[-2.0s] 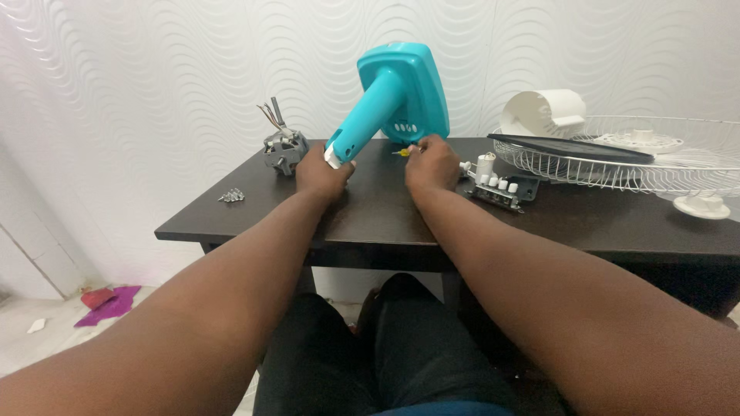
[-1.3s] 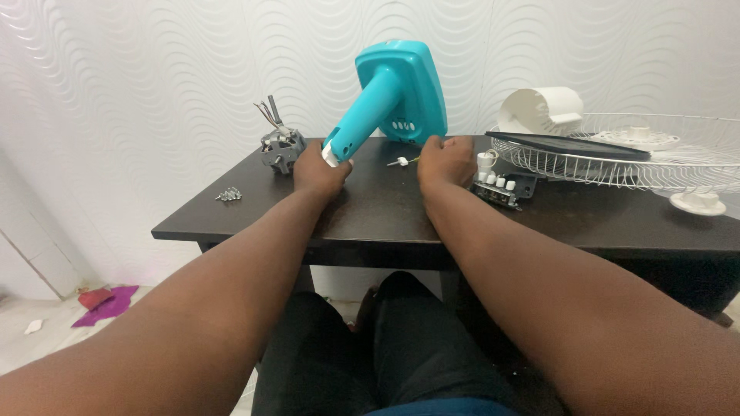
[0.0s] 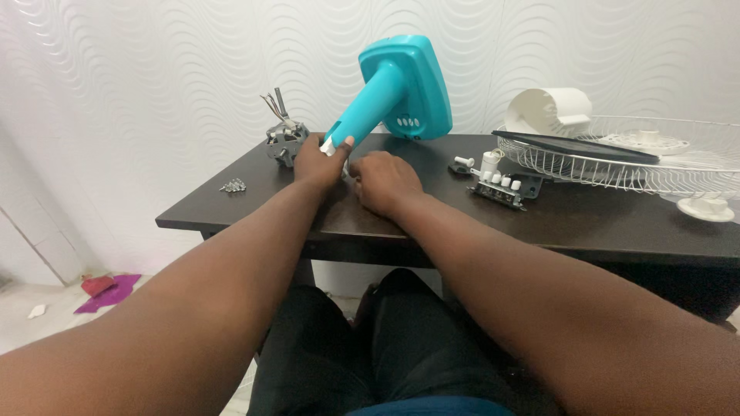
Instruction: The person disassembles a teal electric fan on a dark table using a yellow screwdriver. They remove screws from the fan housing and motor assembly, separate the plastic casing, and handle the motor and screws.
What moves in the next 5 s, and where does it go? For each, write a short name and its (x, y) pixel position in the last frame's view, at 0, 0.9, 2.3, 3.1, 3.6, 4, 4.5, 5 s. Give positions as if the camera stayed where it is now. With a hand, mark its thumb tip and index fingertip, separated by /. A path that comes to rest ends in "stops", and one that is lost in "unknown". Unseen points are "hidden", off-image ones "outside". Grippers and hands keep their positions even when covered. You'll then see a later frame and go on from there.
teal fan base with stand: (391, 92) (396, 94) (412, 92) stops
yellow screwdriver: hidden hidden (375, 139) (374, 139) (373, 144) (375, 152) stops
white plastic neck bracket: (330, 150) (334, 153) (343, 166) (345, 167) (339, 159) stops
left hand: (350, 142)/(329, 142) (357, 149)/(329, 141) (336, 136)/(337, 149) (339, 136)/(335, 147) (355, 148)/(349, 155) (364, 161)/(338, 142) (364, 161)/(341, 144) (363, 161)/(348, 157)
right hand: (360, 186)/(356, 181) (388, 164)/(398, 155) (391, 129)/(402, 130) (390, 132)/(399, 129) (387, 137)/(396, 132) (383, 143)/(397, 163) (369, 158)/(375, 156) (376, 150)/(389, 159)

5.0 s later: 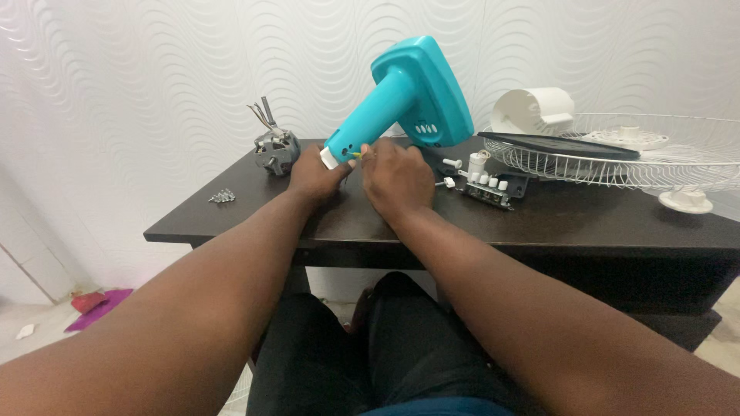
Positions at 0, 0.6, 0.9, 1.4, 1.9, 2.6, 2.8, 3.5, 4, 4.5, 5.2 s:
teal fan base with stand: (401, 97) (397, 99) (397, 99) (396, 99) (393, 99) stops
left hand: (353, 164)/(338, 161) (349, 161)/(330, 152) (348, 162)/(328, 152) (348, 162)/(327, 151) (350, 162)/(325, 154) (349, 162)/(328, 156) (349, 163)/(327, 157) (349, 161)/(318, 147) (348, 165)/(322, 157) stops
right hand: (364, 153)/(378, 162) (362, 156)/(375, 161) (353, 165)/(361, 142) (359, 170)/(356, 144) (360, 166)/(360, 149) (366, 166)/(355, 144) (358, 167)/(365, 146) (363, 169)/(361, 151) stops

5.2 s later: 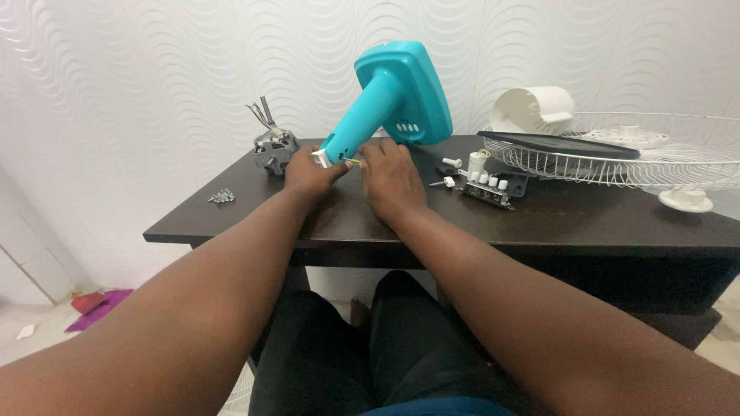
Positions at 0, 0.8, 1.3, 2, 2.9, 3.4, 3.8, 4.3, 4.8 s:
teal fan base with stand: (386, 98) (392, 99) (396, 99) (391, 98) (371, 97) (355, 100) (359, 97) (348, 101) (334, 101)
yellow screwdriver: (357, 162) (368, 157) (364, 160) (365, 163) (377, 151) (384, 146) stops
white plastic neck bracket: (321, 158) (322, 157) (342, 175) (349, 178) (359, 172) (372, 179) (376, 184) stops
left hand: (350, 166)/(323, 156) (351, 166)/(329, 149) (354, 164)/(348, 154) (343, 164)/(348, 164) (345, 160)/(351, 161) (354, 168)/(352, 169) (356, 168)/(353, 171) (363, 172)/(359, 155) (364, 166)/(355, 164)
right hand: (363, 166)/(361, 151) (372, 169)/(381, 162) (361, 166)/(366, 150) (350, 179)/(377, 149) (369, 166)/(382, 151) (377, 162)/(391, 152) (372, 161)/(392, 152) (378, 161)/(395, 152) (369, 165)/(393, 155)

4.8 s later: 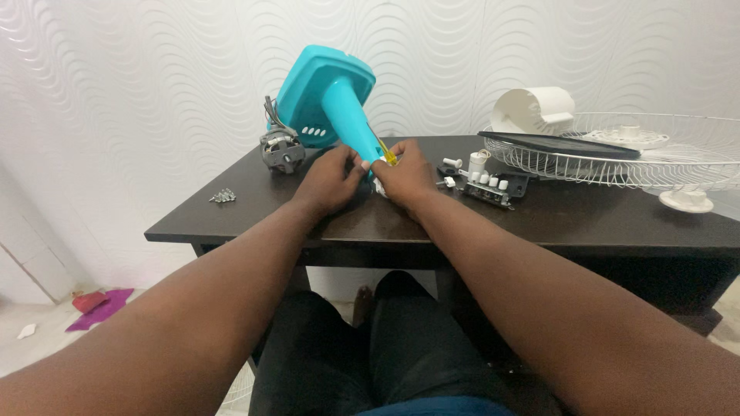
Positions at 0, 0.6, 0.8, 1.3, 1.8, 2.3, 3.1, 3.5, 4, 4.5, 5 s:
teal fan base with stand: (335, 102) (335, 103) (341, 102) (353, 100) (355, 99) (353, 101) (347, 103) stops
yellow screwdriver: (386, 151) (394, 145) (407, 141) (411, 141) (409, 141) (407, 143) (402, 144) stops

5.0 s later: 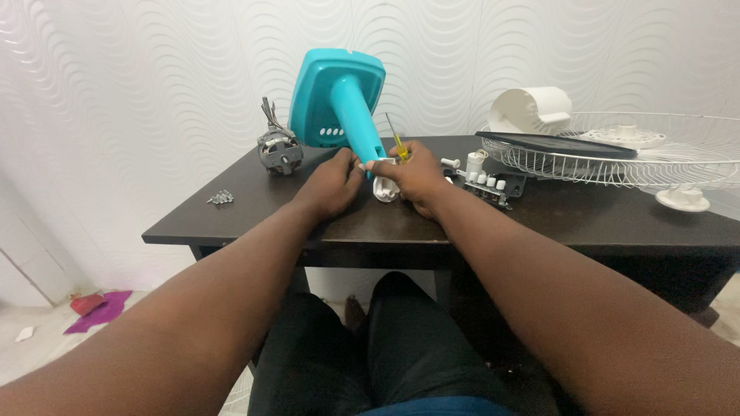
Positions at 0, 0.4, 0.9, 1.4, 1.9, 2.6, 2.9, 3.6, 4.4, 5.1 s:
teal fan base with stand: (346, 103) (345, 103) (351, 102) (346, 102) (356, 97) (391, 100) (397, 101) stops
yellow screwdriver: (399, 143) (400, 142) (405, 141) (395, 143) (389, 145) (384, 153) (383, 152) (391, 148) stops
white plastic neck bracket: (386, 184) (387, 183) (388, 180) (380, 175) (371, 174) (352, 176) (352, 177) (348, 174) (334, 170) hidden
left hand: (363, 167)/(354, 165) (359, 175)/(346, 172) (358, 177)/(366, 167) (343, 171)/(358, 168) (370, 164)/(352, 175) (365, 174)/(353, 175) (368, 171)/(361, 176) (363, 173)/(353, 169) (313, 150)/(315, 136) (353, 161)/(349, 146)
right hand: (371, 168)/(392, 153) (369, 166)/(392, 151) (378, 153)/(386, 159) (379, 158)/(377, 162) (379, 162)/(369, 158) (373, 176)/(377, 171) (364, 176)/(384, 174) (378, 174)/(386, 171) (380, 166)/(382, 165) (378, 164)/(379, 163)

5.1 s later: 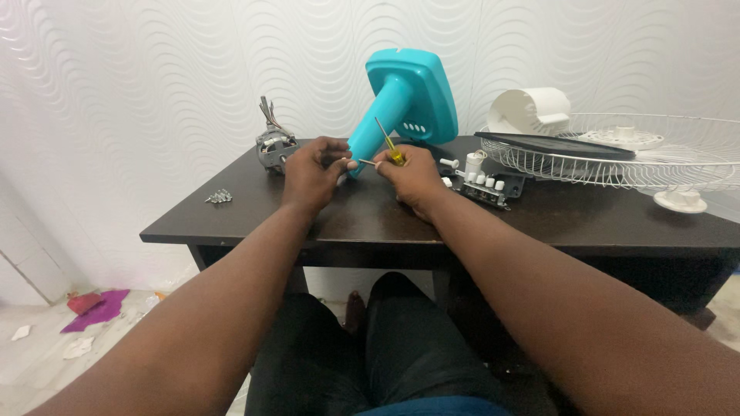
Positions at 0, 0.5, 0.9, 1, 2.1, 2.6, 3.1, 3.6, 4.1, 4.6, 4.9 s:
long metal bolt: (367, 162) (362, 163) (362, 164) (364, 163) (364, 168) (373, 165) (373, 164) (372, 165) (306, 180) (243, 194) (207, 202)
left hand: (351, 162)/(347, 146) (352, 167)/(351, 149) (355, 166)/(351, 150) (355, 167)/(350, 151) (356, 171)/(359, 154) (376, 177)/(354, 174) (376, 184)/(365, 163) (377, 177)/(364, 166) (328, 176)/(315, 172) (237, 205)/(222, 206) (222, 204)/(203, 212)
right hand: (376, 165)/(376, 163) (374, 167)/(374, 165) (373, 168)/(373, 164) (374, 168)/(373, 162) (371, 166)/(375, 168) (380, 160)/(381, 163) (380, 159)/(381, 163) (381, 155)/(378, 163) (368, 158)/(371, 174) stops

